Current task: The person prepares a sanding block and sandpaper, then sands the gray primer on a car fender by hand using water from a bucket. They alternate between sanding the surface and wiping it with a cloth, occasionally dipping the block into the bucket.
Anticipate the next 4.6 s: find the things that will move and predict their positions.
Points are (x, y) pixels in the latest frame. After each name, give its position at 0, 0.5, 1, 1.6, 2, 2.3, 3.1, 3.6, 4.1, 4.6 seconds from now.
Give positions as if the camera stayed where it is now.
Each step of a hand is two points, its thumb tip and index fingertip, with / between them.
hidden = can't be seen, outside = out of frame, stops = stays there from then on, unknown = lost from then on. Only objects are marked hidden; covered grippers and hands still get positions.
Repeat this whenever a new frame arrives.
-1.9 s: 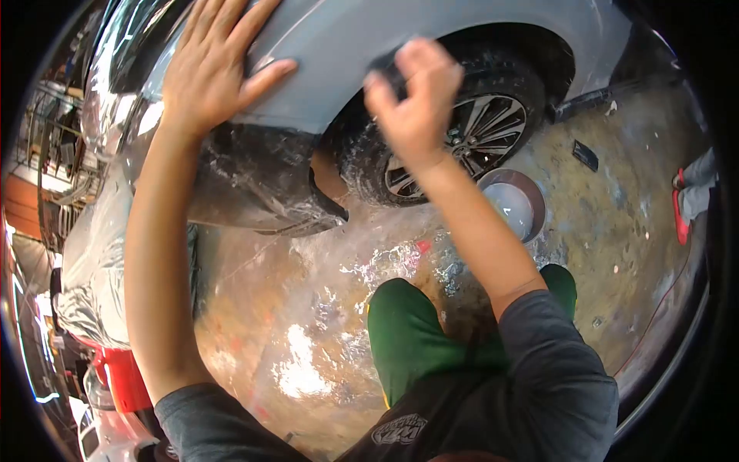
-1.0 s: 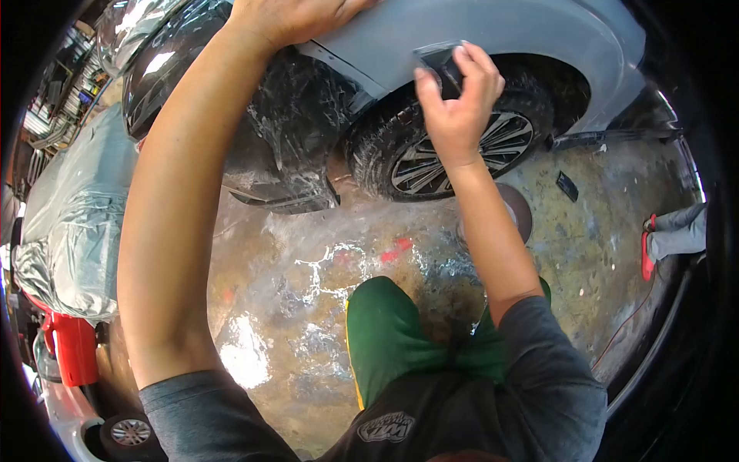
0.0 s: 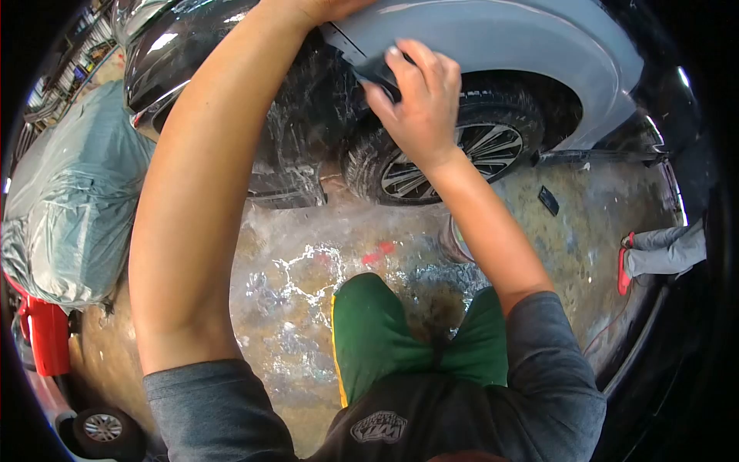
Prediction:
dark sanding block wrapped in sandpaper: (379, 76) (396, 90) (409, 78) (447, 39) (455, 40) (510, 40) (589, 79) (525, 212) (562, 233) (519, 227)
left hand: outside outside outside outside outside outside outside (563, 80)/(579, 44) (542, 197)/(540, 189) (473, 227)/(475, 235)
right hand: (375, 88)/(390, 58) (388, 97)/(404, 68) (399, 87)/(414, 56) (427, 36)/(461, 22) (436, 36)/(470, 24) (486, 26)/(523, 27) (590, 63)/(603, 70) (538, 199)/(532, 195) (576, 227)/(571, 221) (531, 216)/(529, 212)

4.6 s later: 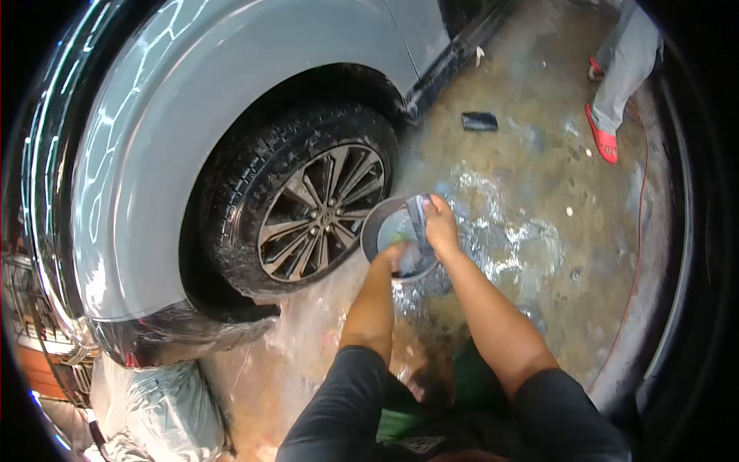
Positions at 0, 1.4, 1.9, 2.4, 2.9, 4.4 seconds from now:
dark sanding block wrapped in sandpaper: (420, 222) (408, 242) stops
dark wet sandpaper sheet: hidden (81, 181) (57, 221) (49, 235) (85, 86) (65, 186)
left hand: (404, 237)/(410, 244) (87, 141)/(119, 118) unknown
right hand: (424, 199)/(424, 191) (72, 148)/(97, 167) (80, 135)/(109, 54) (42, 215)/(49, 187) (61, 81)/(115, 53) (49, 190)/(75, 156)

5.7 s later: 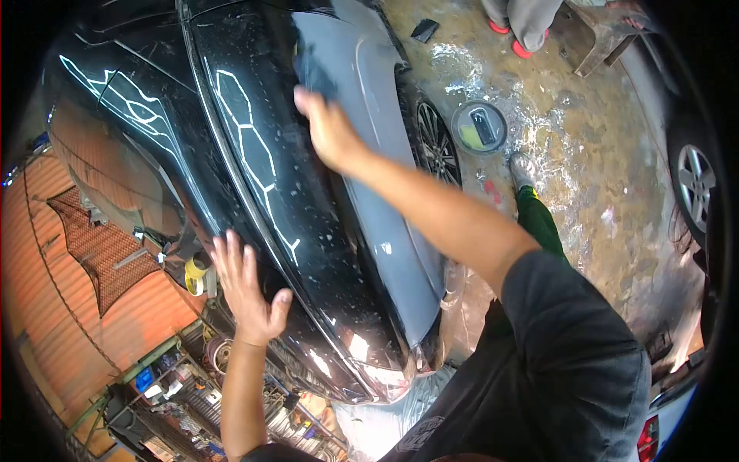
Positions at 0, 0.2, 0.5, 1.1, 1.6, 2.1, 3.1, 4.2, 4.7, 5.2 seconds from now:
dark wet sandpaper sheet: (313, 76) (292, 7) (318, 91) (297, 20) (302, 23) (308, 39) (307, 14) (334, 99) (331, 117) (409, 324)
right hand: (304, 93)/(307, 104) (280, 21)/(285, 46) (299, 114)/(305, 92) (280, 31)/(297, 17) (282, 30)/(298, 21) (289, 50)/(299, 34) (290, 20)/(303, 14) (317, 139)/(318, 100) (318, 158)/(325, 111) (403, 354)/(402, 318)

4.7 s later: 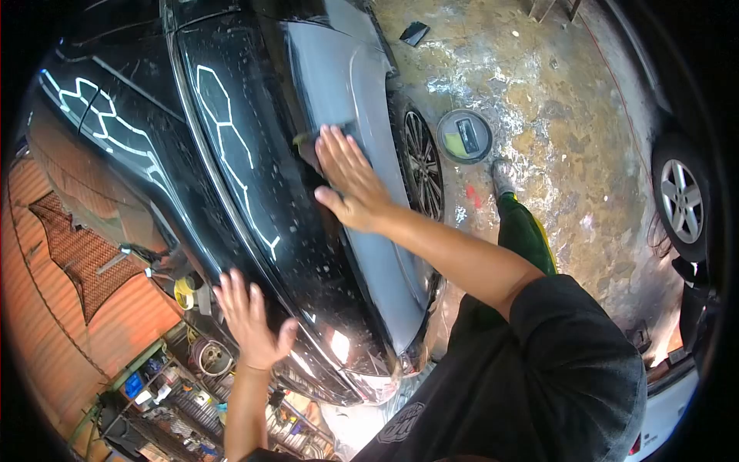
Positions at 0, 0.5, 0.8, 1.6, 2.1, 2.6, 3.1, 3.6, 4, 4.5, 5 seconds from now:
dark wet sandpaper sheet: (327, 148) (396, 335) (379, 277) (408, 355) (411, 348) (418, 332) (420, 327) (420, 323) (415, 339) (426, 320) (407, 355)
left hand: (295, 319)/(251, 280) (292, 314)/(260, 290) (287, 312)/(258, 294) (276, 298)/(247, 275) (267, 292)/(248, 272) (268, 292)/(247, 271) (272, 297)/(242, 271) stops
right hand: (315, 193)/(320, 139) (391, 362)/(390, 330) (368, 310)/(367, 265) (406, 373)/(411, 351) (399, 366)/(414, 339) (409, 347)/(424, 321) (412, 344)/(427, 318) (413, 339)/(428, 315) (407, 356)/(420, 331) (420, 336)/(431, 315) (397, 372)/(405, 350)

